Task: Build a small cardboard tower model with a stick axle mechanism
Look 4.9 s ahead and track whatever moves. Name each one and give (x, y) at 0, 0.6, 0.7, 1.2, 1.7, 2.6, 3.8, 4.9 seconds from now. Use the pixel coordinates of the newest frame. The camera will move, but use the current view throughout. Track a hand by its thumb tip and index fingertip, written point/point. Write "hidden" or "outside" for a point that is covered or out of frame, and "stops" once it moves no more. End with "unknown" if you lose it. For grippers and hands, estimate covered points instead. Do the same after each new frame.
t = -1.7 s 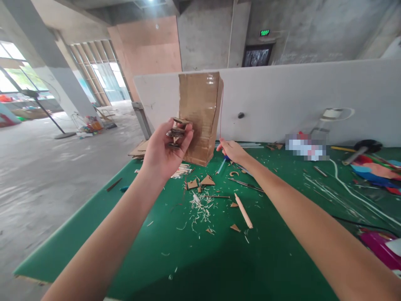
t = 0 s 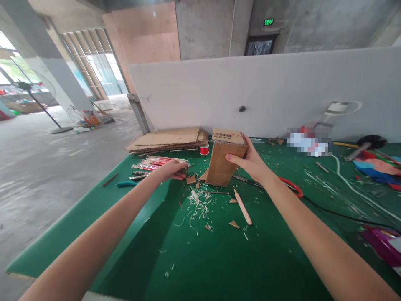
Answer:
cardboard pulley on stick axle: (182, 173) (193, 169) (193, 169) (198, 177) (198, 178) (167, 185) (167, 189) (167, 189)
left hand: (192, 167)/(188, 171) (201, 169)/(198, 168) (201, 169)/(198, 168) (203, 175)/(204, 175) (206, 178)/(206, 177) (178, 184)/(175, 184) (184, 187)/(181, 186) (224, 127)/(224, 127)
right hand: (227, 156)/(237, 130) (227, 159)/(237, 127) (227, 159)/(237, 127) (228, 159)/(238, 127) (228, 159)/(238, 127) (236, 157)/(239, 131) stops

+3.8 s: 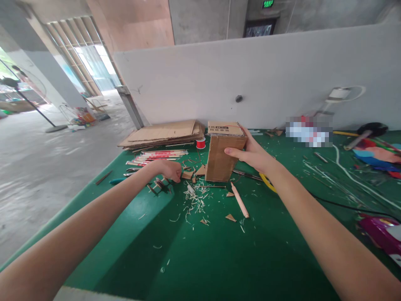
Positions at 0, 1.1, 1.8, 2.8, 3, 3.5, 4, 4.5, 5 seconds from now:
cardboard pulley on stick axle: (159, 186) (159, 186) (163, 184) (225, 119) (227, 120) (225, 122) (222, 122) (224, 121) (226, 119)
left hand: (178, 183)/(174, 181) (219, 117)/(219, 118) (170, 183)/(171, 173) (236, 115)/(247, 101) (234, 120)/(248, 104) (225, 126)/(235, 94) (216, 121)/(219, 112) (217, 117)/(219, 120) (238, 118)/(246, 103)
right hand: (227, 151)/(233, 120) (228, 150)/(235, 114) (219, 154)/(222, 123) unknown

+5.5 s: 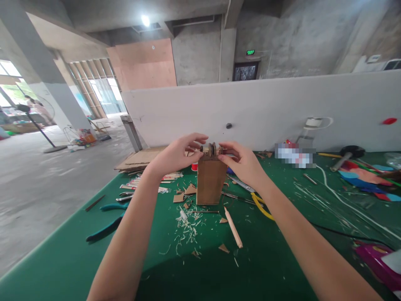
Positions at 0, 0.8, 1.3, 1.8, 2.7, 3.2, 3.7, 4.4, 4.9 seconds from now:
cardboard pulley on stick axle: (212, 150) (211, 150) (215, 152) (218, 149) (187, 165) (178, 160) (200, 172) (199, 177) (198, 175)
blue hot glue gun: (230, 171) (230, 171) (230, 171) (230, 171) (230, 171) (230, 171) (234, 146) (258, 150) (253, 208)
left hand: (201, 154)/(211, 139) (203, 148)/(208, 139) (225, 145)/(224, 147) (228, 151)/(222, 153) (186, 143)/(198, 157) (170, 138)/(189, 150) (198, 153)/(214, 165) (199, 158)/(206, 169) (195, 157)/(203, 169)
right hand: (220, 156)/(217, 145) (223, 154)/(217, 146) (223, 154)/(219, 148) (223, 154)/(228, 147) (255, 195)/(258, 194) (237, 178)/(236, 173) (243, 154)/(241, 147) (256, 158)/(260, 162) (242, 214)/(237, 207)

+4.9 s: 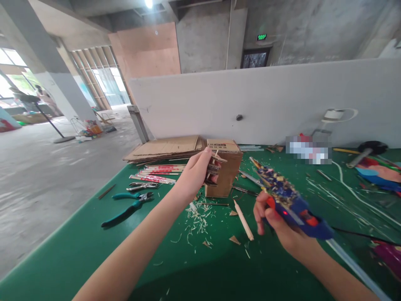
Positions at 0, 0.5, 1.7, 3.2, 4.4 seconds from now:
cardboard pulley on stick axle: (214, 168) (225, 179) (226, 178) (224, 177) (218, 175)
blue hot glue gun: (290, 205) (271, 213) (279, 212) (278, 227) (264, 236)
left hand: (212, 149)/(219, 161) (223, 160)/(231, 174) (221, 160)/(229, 171) (216, 158)/(224, 167) (207, 154)/(219, 160)
right hand: (263, 209)/(255, 202) (247, 224)/(251, 224) (254, 219)/(266, 231) (253, 233)/(260, 235) (244, 242)/(255, 243)

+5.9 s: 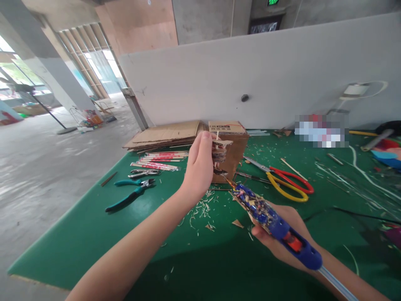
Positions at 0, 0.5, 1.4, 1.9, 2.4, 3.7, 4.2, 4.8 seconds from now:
cardboard pulley on stick axle: (219, 156) (218, 155) (221, 155) (217, 154) (223, 157) (199, 140) (204, 134) (236, 83)
blue hot glue gun: (274, 224) (275, 223) (275, 220) (274, 215) (276, 222) (269, 162) (276, 158) (276, 158)
left hand: (205, 132)/(218, 140) (203, 131)/(218, 138) (207, 132)/(220, 142) (201, 131)/(216, 139) (209, 135)/(222, 146) (179, 115)/(197, 126) (185, 103)/(202, 117) (247, 58)/(244, 76)

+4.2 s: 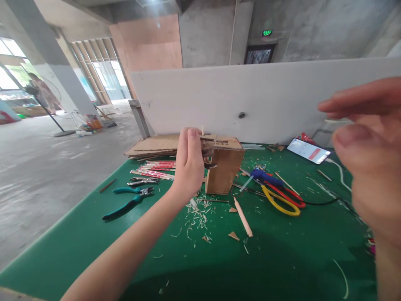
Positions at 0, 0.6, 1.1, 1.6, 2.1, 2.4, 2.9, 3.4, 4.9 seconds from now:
cardboard pulley on stick axle: (208, 151) (235, 111) (234, 132) (236, 134) (238, 136) (239, 132) (228, 136) (230, 136) (232, 136)
left hand: (195, 127)/(206, 136) (244, 95)/(241, 106) (253, 124)/(242, 124) (252, 131)/(241, 128) (252, 136)/(240, 131) (258, 134)/(240, 132) (222, 122)/(218, 126) (221, 133)/(217, 135) (223, 136)/(221, 135)

